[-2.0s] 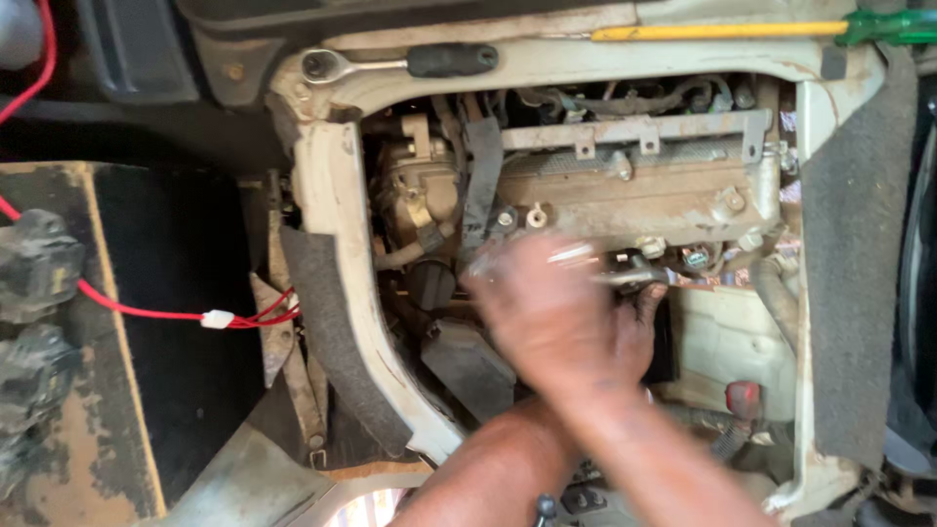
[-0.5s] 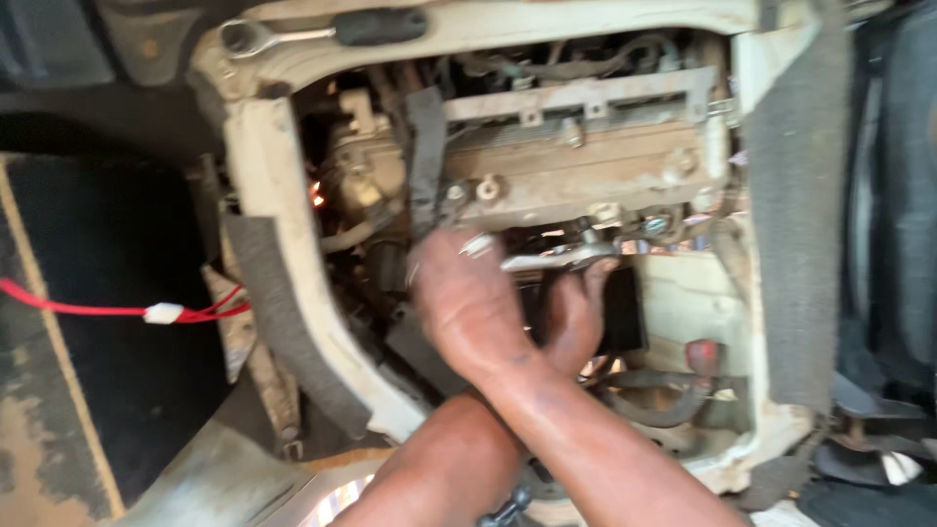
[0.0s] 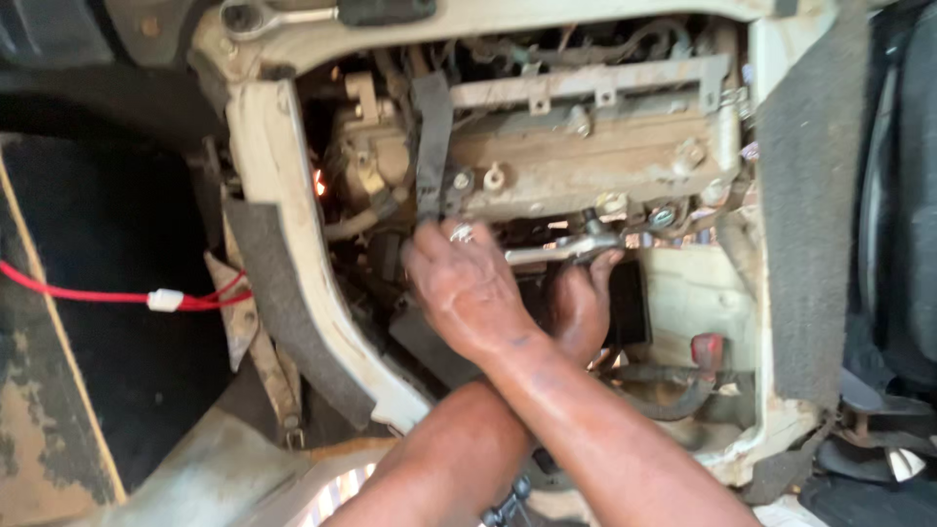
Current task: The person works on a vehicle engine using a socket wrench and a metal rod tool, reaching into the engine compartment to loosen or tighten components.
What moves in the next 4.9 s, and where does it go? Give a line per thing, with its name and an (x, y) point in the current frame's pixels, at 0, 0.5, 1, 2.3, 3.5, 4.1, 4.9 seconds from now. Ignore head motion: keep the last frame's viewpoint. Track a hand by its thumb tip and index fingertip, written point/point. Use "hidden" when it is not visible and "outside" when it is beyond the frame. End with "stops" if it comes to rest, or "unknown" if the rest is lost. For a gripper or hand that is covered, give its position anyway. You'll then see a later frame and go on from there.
long silver ratchet wrench: (524, 255) (527, 266) (511, 270) (685, 176) (587, 166) (511, 255) (500, 263)
left hand: (615, 259)/(599, 282) (586, 260)/(551, 268) (608, 270)/(597, 276) (621, 257)/(593, 255) (601, 252)/(567, 250) (614, 262)/(581, 274) (587, 235)/(587, 250)
right hand: (425, 286)/(419, 276) (435, 288)/(421, 280) (495, 238)/(531, 201) (754, 116)/(781, 102) (590, 169)/(599, 151) (658, 247)/(657, 247) (592, 216)/(585, 228)

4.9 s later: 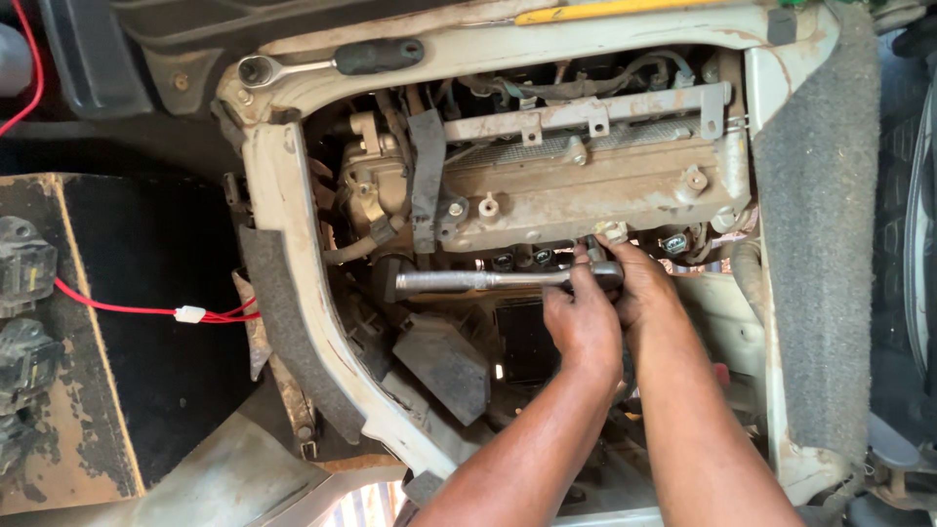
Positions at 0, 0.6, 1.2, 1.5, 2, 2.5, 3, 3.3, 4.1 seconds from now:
long silver ratchet wrench: (505, 280) (511, 303) (311, 194) (361, 222) (401, 229) (411, 229) stops
metal socket extension bar: (594, 250) (592, 263) (624, 265) (610, 262) (608, 264) (594, 260) stops
left hand: (580, 253)/(587, 268) (598, 320)/(601, 321) (358, 295)/(355, 295) (374, 330)/(366, 305) (384, 321)/(366, 315) (392, 320)/(369, 317) (392, 319)/(368, 315) (392, 313)/(370, 318) (397, 315)/(372, 309)
right hand: (600, 234)/(594, 246) (600, 239)/(591, 245) (615, 244)/(616, 251) (599, 257)/(594, 254) (591, 249)/(599, 244) (602, 252)/(586, 254) (607, 253)/(590, 252) (596, 251)/(584, 258) (612, 251)/(595, 245)

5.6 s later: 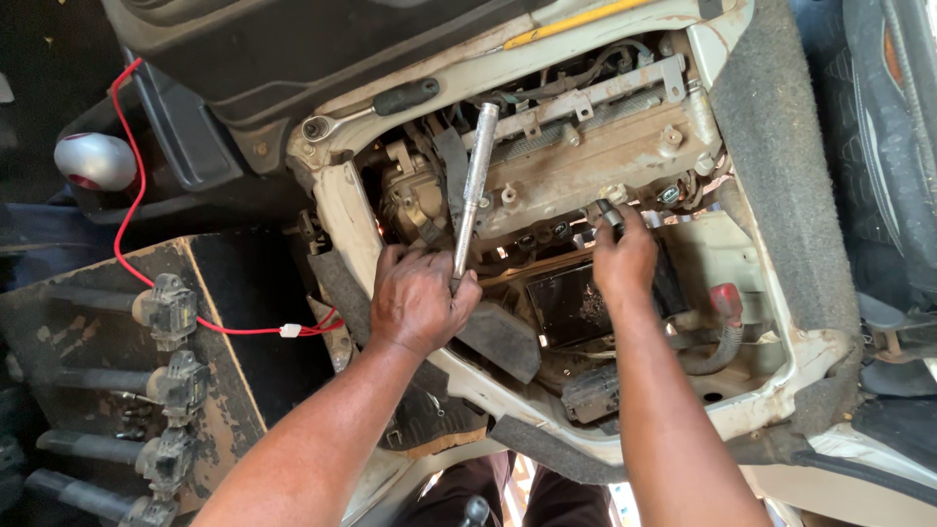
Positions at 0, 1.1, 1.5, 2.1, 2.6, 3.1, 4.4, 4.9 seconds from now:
right hand: (605, 219)/(601, 220) (629, 215)/(607, 223) (619, 216)/(602, 215) (631, 221)/(616, 221) (602, 218)/(606, 205) (616, 219)/(603, 217) stops

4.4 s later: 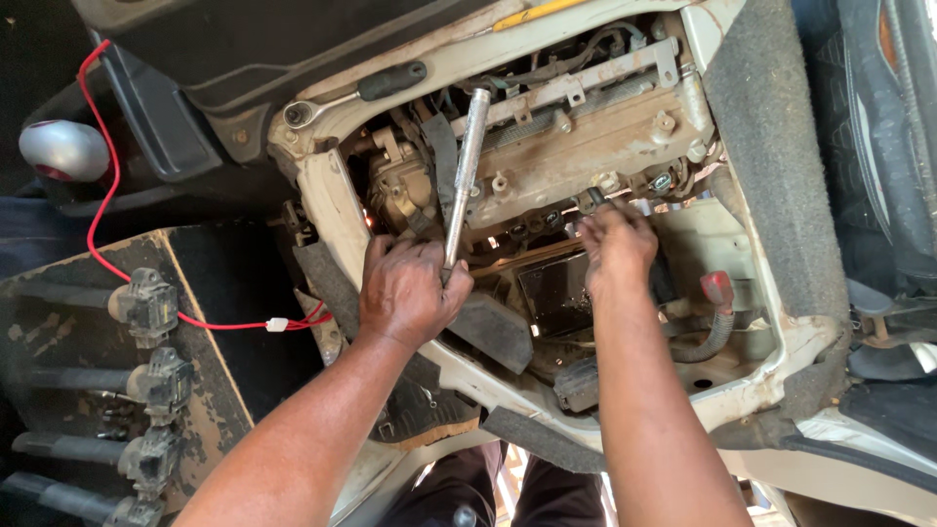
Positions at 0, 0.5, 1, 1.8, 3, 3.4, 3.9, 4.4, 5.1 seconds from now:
metal socket extension bar: (599, 202) (595, 204) (598, 206) (601, 207) (597, 204) (597, 208) (594, 204) (598, 200) (683, 210)
right hand: (613, 204)/(602, 208) (614, 207)/(597, 211) (619, 220)/(600, 221) (626, 205)/(613, 219) (610, 209)/(596, 213) (610, 202)/(616, 198) (620, 202)/(619, 202) (604, 201)/(612, 189) (709, 244)/(697, 245)

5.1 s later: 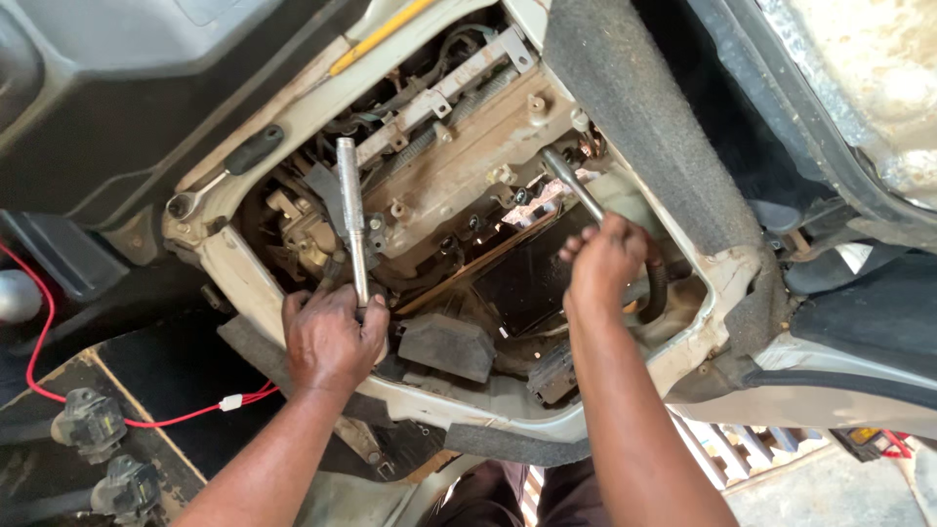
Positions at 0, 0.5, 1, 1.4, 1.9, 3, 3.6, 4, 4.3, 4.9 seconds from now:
long silver ratchet wrench: (356, 242) (362, 235) (354, 234) (433, 203) (519, 216) (510, 186) (506, 176) (507, 218) (507, 215) (486, 213)
metal socket extension bar: (577, 189) (563, 167) (557, 167) (565, 158) (562, 163) (567, 167) hidden hidden hidden (542, 175)
left hand: (377, 296)/(361, 309) (379, 291)/(359, 306) (373, 292)/(355, 305) (467, 263)/(457, 250) (536, 206)/(529, 196) (503, 157)/(499, 164) (536, 158)/(551, 171) (543, 169)/(566, 163) (555, 180)/(580, 166) (555, 181)/(572, 200)
right hand: (616, 215)/(607, 217) (583, 154)/(566, 164) (548, 164)/(557, 153) (565, 218)/(548, 237) (594, 167)/(580, 175) (591, 152)/(583, 151) (534, 123)/(536, 119) (400, 215)/(397, 165) (414, 279)/(381, 221) (429, 248)/(424, 238)

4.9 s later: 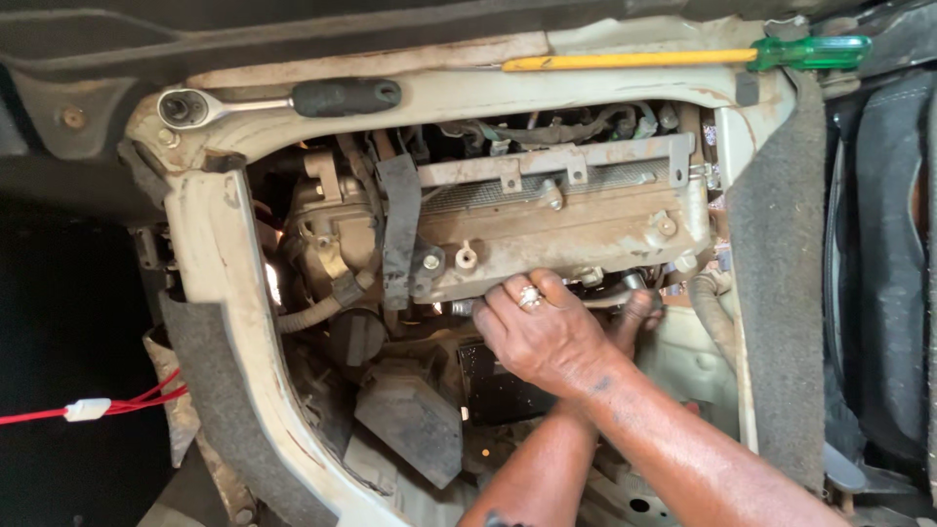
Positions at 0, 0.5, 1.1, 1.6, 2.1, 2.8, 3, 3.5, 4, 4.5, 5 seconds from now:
long silver ratchet wrench: (564, 303) (704, 229) (546, 311) (650, 230) (646, 232) (708, 235) (584, 289) (576, 293) (578, 303) (553, 319) (581, 266)
metal socket extension bar: (632, 283) (633, 277) (626, 275) (626, 267) (628, 270) (629, 273) (641, 272) (641, 270) (645, 266) (622, 281) hidden
left hand: (651, 301)/(640, 319) (653, 304)/(621, 282) (647, 305)/(631, 286) (653, 299)/(637, 283) (654, 297)/(636, 291) (656, 305)/(636, 293) (656, 303)/(637, 290) (661, 307)/(637, 288) (656, 305)/(641, 293) (643, 309)/(628, 299) (643, 309)/(625, 292)
right hand: (494, 326)/(493, 311) (714, 178)/(735, 162) (461, 332)/(463, 319) (652, 187)/(678, 194) (606, 272)/(634, 258) (697, 196)/(712, 195) (528, 305)/(557, 289) (503, 322)/(520, 300) (498, 328)/(517, 308) (477, 354)/(476, 343) (566, 289)/(588, 273)

